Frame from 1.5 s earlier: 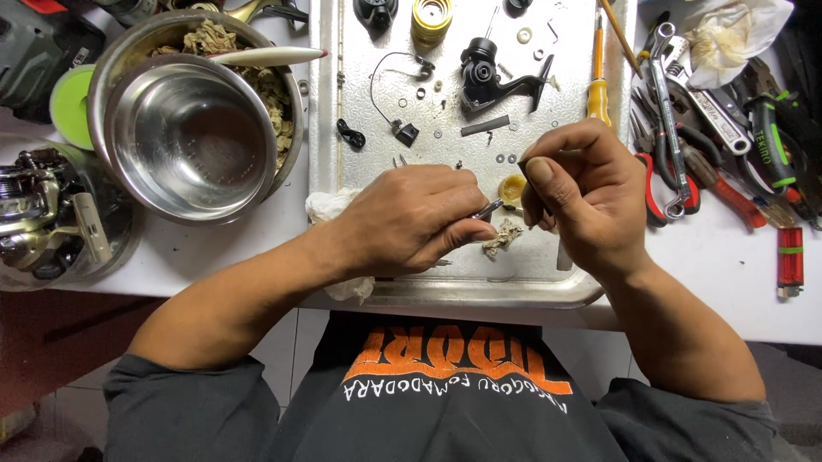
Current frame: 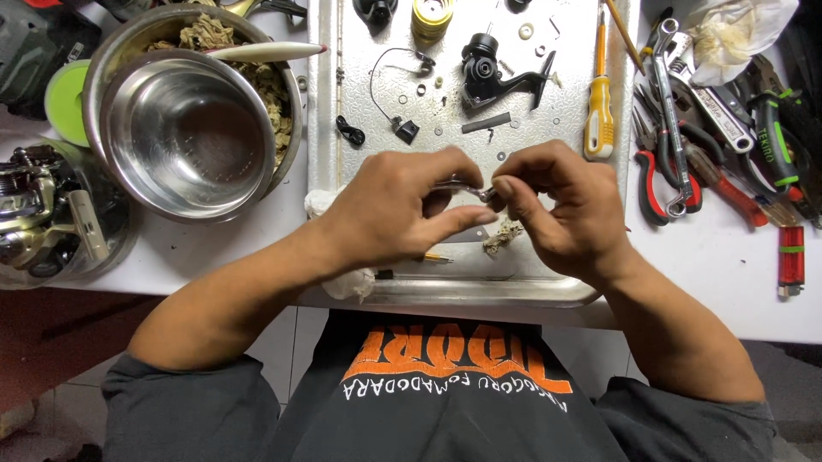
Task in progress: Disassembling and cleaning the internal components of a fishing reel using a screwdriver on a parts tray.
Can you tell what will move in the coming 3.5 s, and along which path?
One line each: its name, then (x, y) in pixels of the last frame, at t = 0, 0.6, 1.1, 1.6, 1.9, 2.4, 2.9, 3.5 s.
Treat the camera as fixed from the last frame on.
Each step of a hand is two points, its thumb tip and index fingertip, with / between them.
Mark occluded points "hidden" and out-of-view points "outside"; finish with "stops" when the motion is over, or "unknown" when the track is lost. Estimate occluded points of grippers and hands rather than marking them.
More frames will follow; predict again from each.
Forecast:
metal reel crank handle: (452, 189) (454, 194) (445, 201) (456, 211) (457, 213) (462, 222) (469, 232) (471, 233)
small dark piece of sandpaper: (496, 199) (504, 205) (521, 169) (504, 186) (500, 186) (493, 188) (490, 183) (487, 183)
left hand: (486, 219)/(484, 189) (484, 220)/(490, 194) (473, 205)/(470, 188) (481, 210)/(470, 195) (480, 213)/(470, 194) (484, 217)/(477, 205) (479, 222)/(481, 211) (481, 221)/(483, 211)
right hand: (500, 179)/(499, 173) (519, 199)/(521, 186) (530, 177)/(531, 162) (517, 189)/(520, 178) (509, 193)/(515, 179) (501, 194)/(508, 184) (496, 189)/(507, 182) (494, 187)/(502, 183)

